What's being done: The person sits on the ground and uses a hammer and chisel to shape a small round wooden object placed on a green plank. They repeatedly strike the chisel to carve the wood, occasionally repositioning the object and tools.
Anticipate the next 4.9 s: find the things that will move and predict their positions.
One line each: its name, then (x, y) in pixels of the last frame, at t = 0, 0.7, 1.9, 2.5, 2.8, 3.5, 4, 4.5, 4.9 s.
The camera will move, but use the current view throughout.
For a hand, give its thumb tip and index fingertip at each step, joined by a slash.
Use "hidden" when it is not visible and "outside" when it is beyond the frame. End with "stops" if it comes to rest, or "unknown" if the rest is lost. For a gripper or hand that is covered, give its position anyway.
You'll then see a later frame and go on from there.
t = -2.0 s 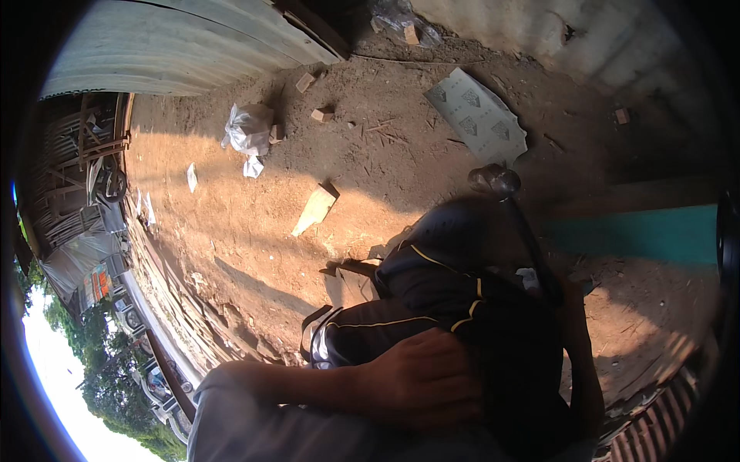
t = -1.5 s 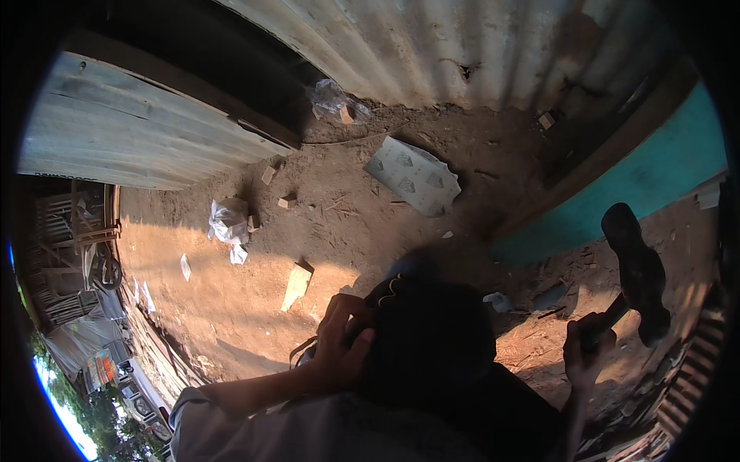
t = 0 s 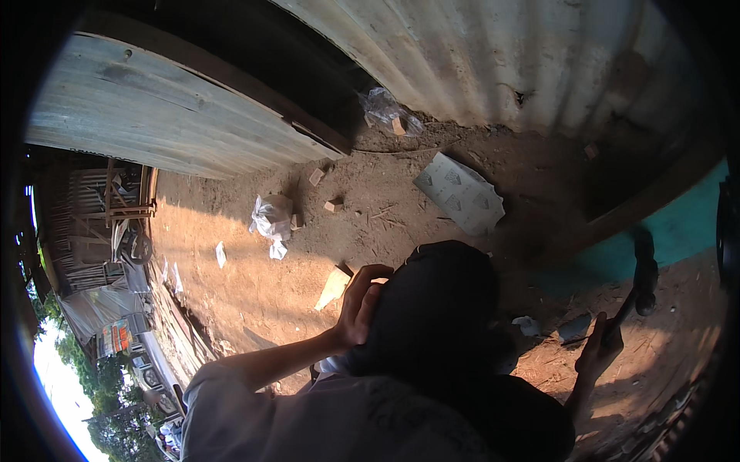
ball-peen hammer: (630, 303) hidden (640, 305) (627, 272) (624, 275) (649, 276) (663, 289) (692, 336) hidden
green wooden plank: (642, 237) (642, 237) (642, 237) (642, 237) (656, 211) (647, 194) (642, 224) (637, 263) (565, 260)
left hand: (378, 289)/(391, 270) (692, 320)/(707, 296) (678, 134)/(669, 125) (659, 151)/(647, 139) (653, 153)/(640, 140) (642, 156)/(625, 143) (646, 148)/(630, 143) (657, 171)/(627, 134) (573, 195)/(558, 174)
right hand: (603, 314)/(598, 335) (693, 358)/(675, 387) (635, 320)/(629, 324) (620, 322)/(618, 320) (615, 315)/(611, 315) (638, 318)/(629, 326) (644, 350)/(641, 359) (666, 363)/(657, 360) (687, 347)/(663, 357)

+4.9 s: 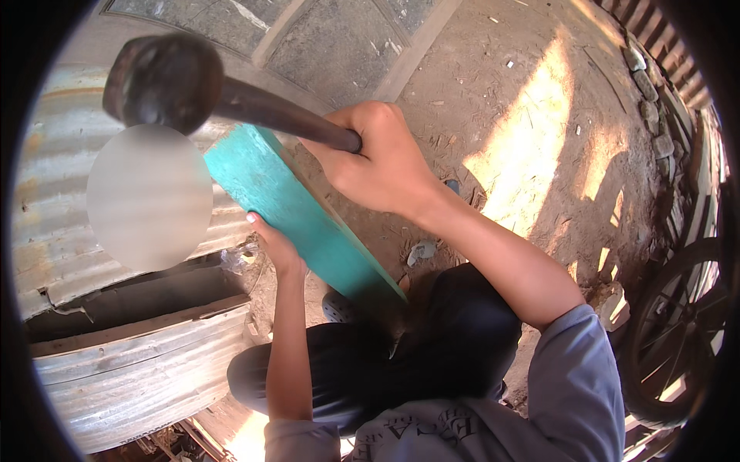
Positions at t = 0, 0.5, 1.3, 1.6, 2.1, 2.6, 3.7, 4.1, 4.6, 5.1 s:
ball-peen hammer: (254, 107) (302, 70) (386, 112) (482, 168) (469, 169) (475, 184) stops
green wooden plank: (303, 225) (335, 221) stops
small gray sandpaper piece: (445, 203) (445, 203) (445, 203) (445, 203) (445, 203) (454, 209) (328, 210) hidden hidden hidden
left hand: (246, 214)/(264, 200) (290, 190)/(314, 196) (269, 190)/(252, 172) (267, 342)/(277, 319) (234, 346)/(218, 318) (256, 283)/(236, 243) (278, 238)/(276, 241) (285, 351)/(251, 327) (283, 384)/(251, 403) (279, 402)/(275, 415)
right hand: (308, 135)/(342, 159) (344, 115)/(381, 169) (411, 139)/(431, 166) (491, 185)/(499, 195) (468, 195)/(474, 178) (459, 206)/(463, 176) (351, 228)/(360, 220) (354, 225)/(361, 220) (341, 200)/(344, 192) (355, 174)/(347, 163)

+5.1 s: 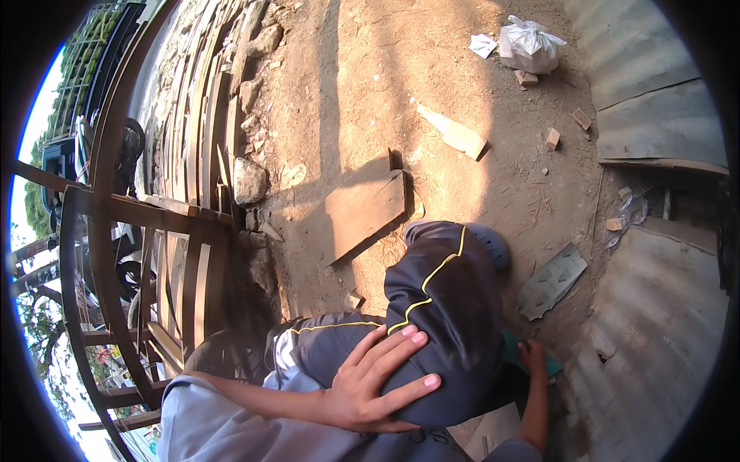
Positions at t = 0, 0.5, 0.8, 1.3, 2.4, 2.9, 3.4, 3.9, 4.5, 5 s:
small gray sandpaper piece: hidden hidden hidden hidden (512, 376) hidden hidden hidden hidden (488, 346)
left hand: (429, 422)/(439, 373) (422, 416)/(433, 382) (419, 415)/(430, 380) (432, 410)/(448, 368) (559, 326)/(611, 286) (486, 394)/(513, 382) (493, 394)/(518, 390) (501, 405)/(525, 399) (508, 396)/(526, 392) (506, 400)/(525, 386)
right hand: (517, 344)/(526, 347) (520, 347)/(529, 347) (518, 345)/(521, 351) (511, 347)/(518, 347) (490, 361)/(493, 359) (482, 313)/(480, 317) (483, 329)/(482, 332) (477, 311)/(471, 312) (463, 300)/(462, 300) (480, 316)/(478, 317)

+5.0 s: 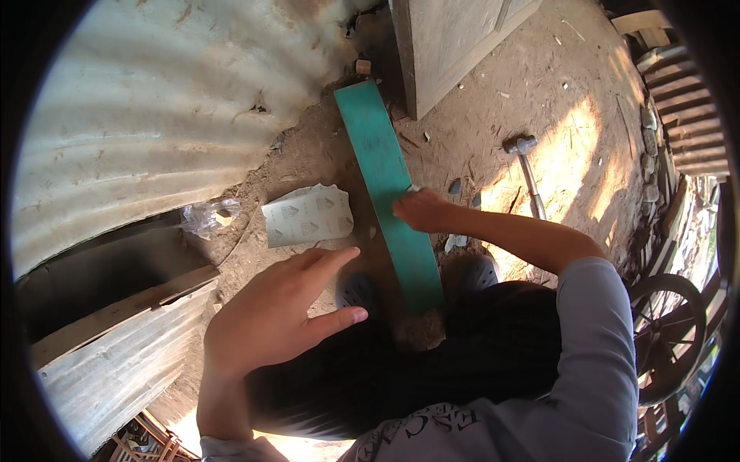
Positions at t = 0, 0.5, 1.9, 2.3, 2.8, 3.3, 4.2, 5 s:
small gray sandpaper piece: (413, 191) (413, 234) (411, 231) (412, 214) (413, 193) hidden hidden hidden
left hand: (363, 315)/(347, 253) (368, 298)/(354, 234) (441, 368)/(452, 290) (433, 352)/(436, 270) (421, 348)/(422, 271) (412, 342)/(405, 266) (421, 351)/(416, 281) (411, 340)/(402, 268)
right hand: (403, 221)/(407, 218) (410, 257)/(411, 253) (407, 250)/(407, 244) (405, 255)/(406, 250) (406, 222)/(407, 219) (405, 257)/(406, 252) (403, 206)/(405, 202) (444, 130)/(443, 128)

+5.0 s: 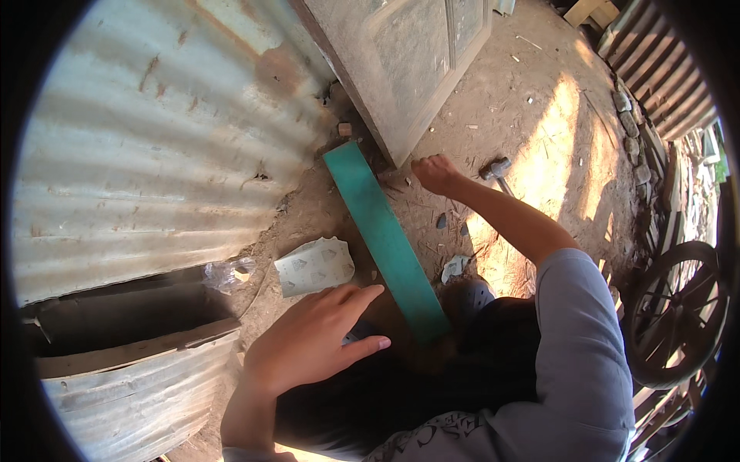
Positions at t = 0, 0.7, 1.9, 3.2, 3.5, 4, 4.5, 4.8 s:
small gray sandpaper piece: hidden (392, 196) (350, 201) (312, 185) (314, 185) (298, 190) (305, 197) (319, 195)
left hand: (388, 344)/(375, 288) (367, 323)/(353, 272) (352, 228)/(340, 185) (335, 205)/(312, 164) (337, 205)/(307, 160) (326, 198)/(306, 178) (339, 201)/(321, 185) (306, 221)/(279, 164)
right hand: (419, 174)/(419, 172) (389, 204)/(392, 198) (356, 200)/(355, 206) (348, 235)/(321, 194) (344, 225)/(322, 189) (343, 225)/(324, 196) (349, 213)/(339, 200) (360, 206)/(354, 193)

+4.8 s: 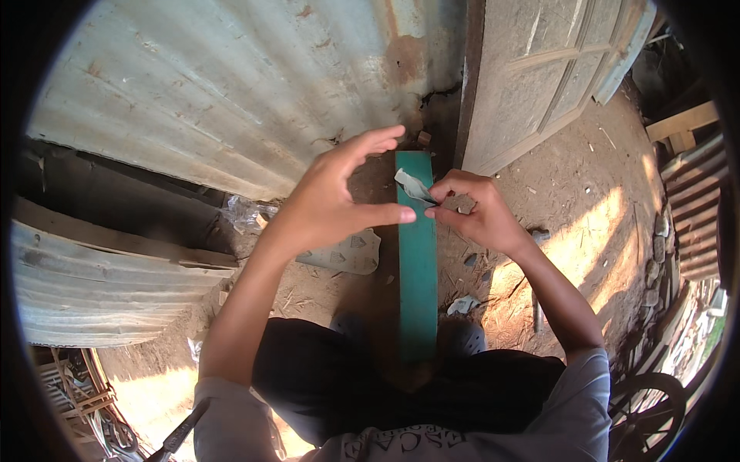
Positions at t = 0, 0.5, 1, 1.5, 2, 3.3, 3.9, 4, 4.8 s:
ball-peen hammer: (535, 289) (535, 289) (535, 289) (535, 289) (535, 289) (589, 272) (600, 271) (597, 269) (564, 267)
small gray sandpaper piece: (415, 188) (439, 235) (452, 246) (517, 279) (513, 291) stops
chisel with worn wooden handle: (177, 437) (204, 415) (226, 398) (334, 143) (430, 125) (503, 179) (474, 219) (461, 228) (449, 289)
left hand: (406, 206)/(401, 144) (132, 392)/(183, 415) (131, 384)/(181, 418) (252, 148)/(298, 219) (404, 129)/(418, 192) (465, 170)/(438, 165) (485, 245)/(469, 235) (478, 248)/(464, 238) (446, 304)/(461, 298)
right hand: (435, 215)/(437, 202) (452, 251)/(454, 242) (460, 258)/(462, 248) (510, 289)/(518, 284) (543, 285)/(548, 289) (536, 284)/(541, 274) (539, 283)/(543, 281) (536, 280)/(538, 278) (534, 282)/(529, 291)

